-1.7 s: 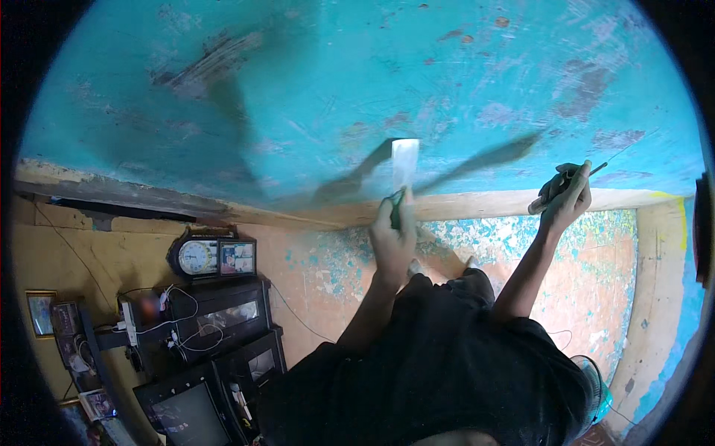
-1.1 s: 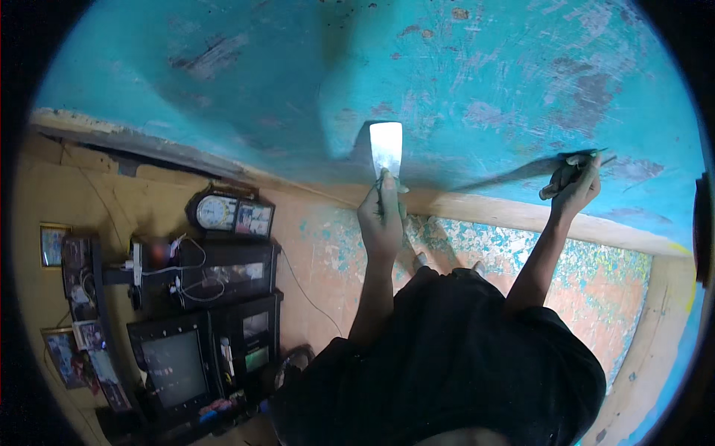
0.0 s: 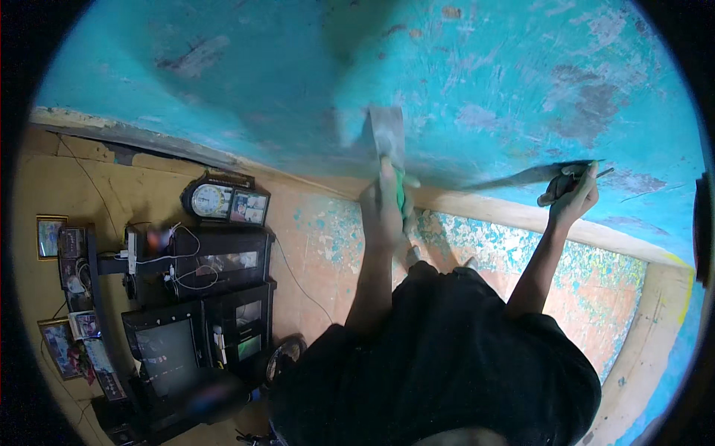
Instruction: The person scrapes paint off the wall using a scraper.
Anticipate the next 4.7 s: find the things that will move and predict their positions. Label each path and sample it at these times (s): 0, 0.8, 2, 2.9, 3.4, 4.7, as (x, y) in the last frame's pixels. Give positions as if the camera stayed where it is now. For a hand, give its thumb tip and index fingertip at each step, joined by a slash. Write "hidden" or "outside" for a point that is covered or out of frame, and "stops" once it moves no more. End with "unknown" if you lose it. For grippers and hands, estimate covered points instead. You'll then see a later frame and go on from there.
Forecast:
green-handled metal scraper: (391, 155) (393, 151) (355, 153) (352, 157) (368, 149) (357, 160)
dark scraper bunched with a thin stick: (567, 182) (570, 182) (489, 190) (494, 209) (522, 206) (545, 192)
left hand: (381, 165)/(413, 189) (384, 167)/(411, 189) (353, 168)/(355, 174) (352, 174)/(351, 174) (370, 169)/(371, 176) (358, 176)/(365, 172)
right hand: (597, 167)/(567, 172) (602, 170)/(570, 172) (511, 165)/(490, 177) (523, 187)/(498, 190) (548, 186)/(524, 187) (571, 178)/(544, 184)

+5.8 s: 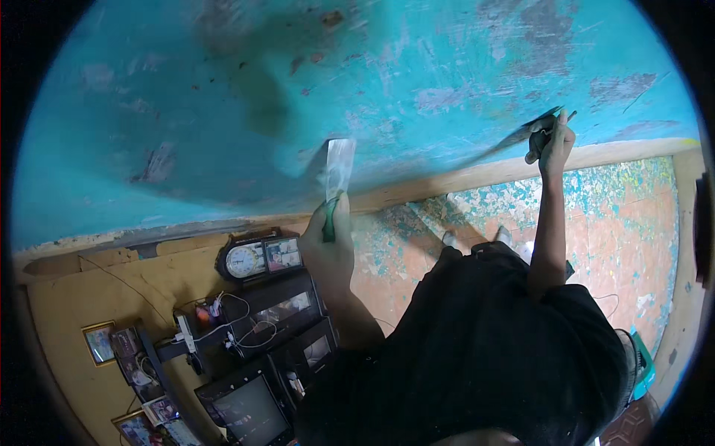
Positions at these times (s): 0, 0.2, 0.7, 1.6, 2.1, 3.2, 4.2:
green-handled metal scraper: (335, 187) (354, 175) (344, 178) (377, 180) (386, 177) (418, 165) (418, 163)
left hand: (345, 198)/(346, 197) (358, 191)/(360, 201) (349, 195)/(352, 203) (381, 191)/(395, 190) (388, 190)/(407, 190) (416, 176)/(436, 188) (414, 175)/(439, 178)

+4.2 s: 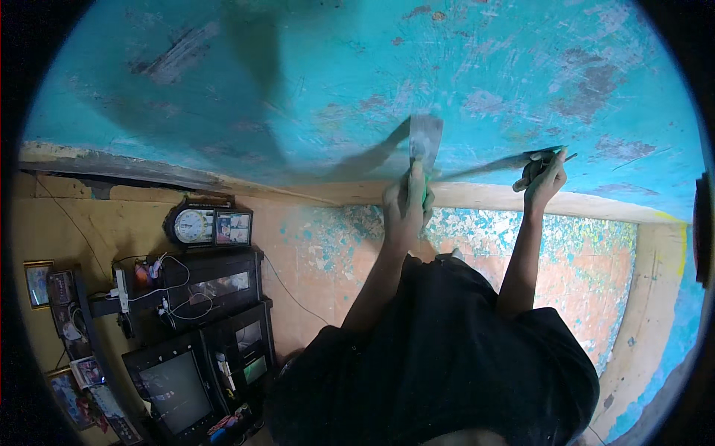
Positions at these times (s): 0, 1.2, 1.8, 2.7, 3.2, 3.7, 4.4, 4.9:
green-handled metal scraper: (422, 159) (432, 151) (390, 168) (407, 151) (384, 156) (386, 167) (405, 157) (389, 168)
left hand: (417, 169)/(436, 179) (430, 166)/(437, 171) (387, 177)/(402, 188) (406, 172)/(402, 174) (385, 184)/(388, 183) (393, 189)/(393, 188) (407, 182)/(406, 179) (395, 192)/(395, 187)

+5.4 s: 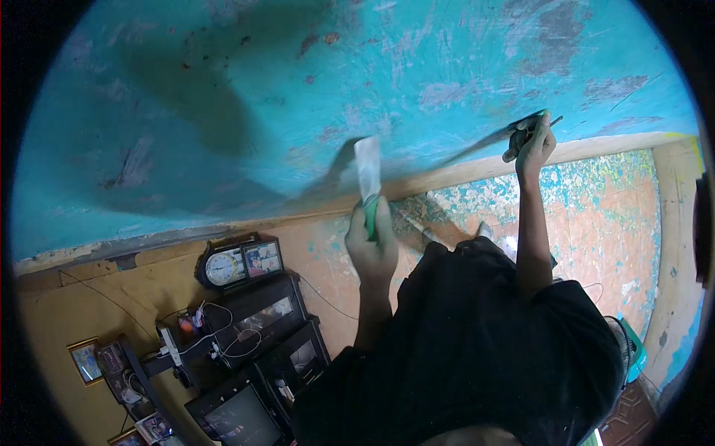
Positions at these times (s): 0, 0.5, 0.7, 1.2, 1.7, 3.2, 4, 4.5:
green-handled metal scraper: (370, 186) (371, 178) (367, 187) (373, 185) (382, 180) (392, 169) (442, 147) (470, 153)
dark scraper bunched with a thin stick: (522, 136) (521, 134) (520, 137) (518, 137) (518, 140) (518, 139) (515, 147) (558, 127)
left hand: (384, 207)/(383, 204) (384, 206)/(383, 202) (377, 208)/(378, 207) (385, 204)/(386, 205) (393, 198)/(396, 197) (396, 187)/(403, 186) (442, 166)/(452, 170) (471, 166)/(484, 177)
right hand: (548, 116)/(520, 129) (550, 115)/(520, 129) (548, 118)/(519, 131) (546, 117)/(519, 131) (541, 118)/(516, 130) (543, 117)/(518, 129) (533, 123)/(516, 133) (578, 112)/(552, 113)

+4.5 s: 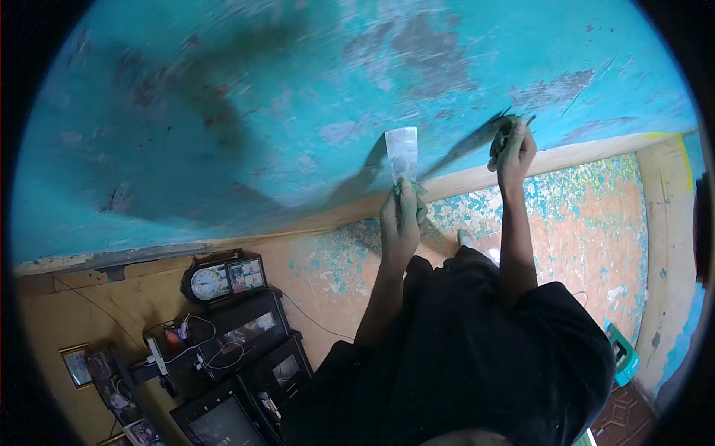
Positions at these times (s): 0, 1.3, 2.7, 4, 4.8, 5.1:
green-handled metal scraper: (404, 175) (448, 148) (461, 163) (455, 164) (447, 172) (444, 171)
left hand: (403, 187)/(421, 196) (448, 158)/(470, 176) (462, 168)/(479, 186) (455, 174)/(474, 189) (446, 178)/(467, 194) (443, 177)/(463, 191)

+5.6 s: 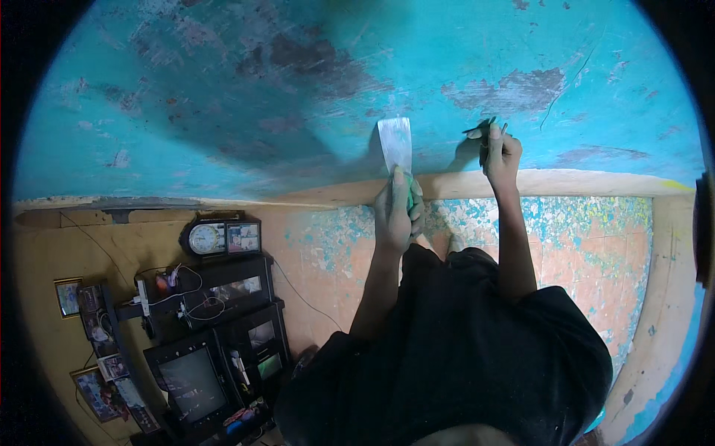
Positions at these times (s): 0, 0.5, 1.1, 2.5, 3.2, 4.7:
green-handled metal scraper: (399, 166) (394, 158) (395, 164) (413, 149) (415, 160) (413, 143)
dark scraper bunched with a thin stick: (486, 143) (487, 140) (493, 145) (533, 133) stops
left hand: (394, 174)/(417, 192) (389, 167)/(413, 186) (390, 172)/(412, 194) (405, 158)/(431, 186) (410, 165)/(434, 194) (403, 152)/(436, 179)
right hand: (491, 125)/(472, 133) (492, 122)/(471, 132) (500, 127)/(477, 137) (559, 109)/(525, 120) (554, 110)/(522, 121) (554, 107)/(522, 117)

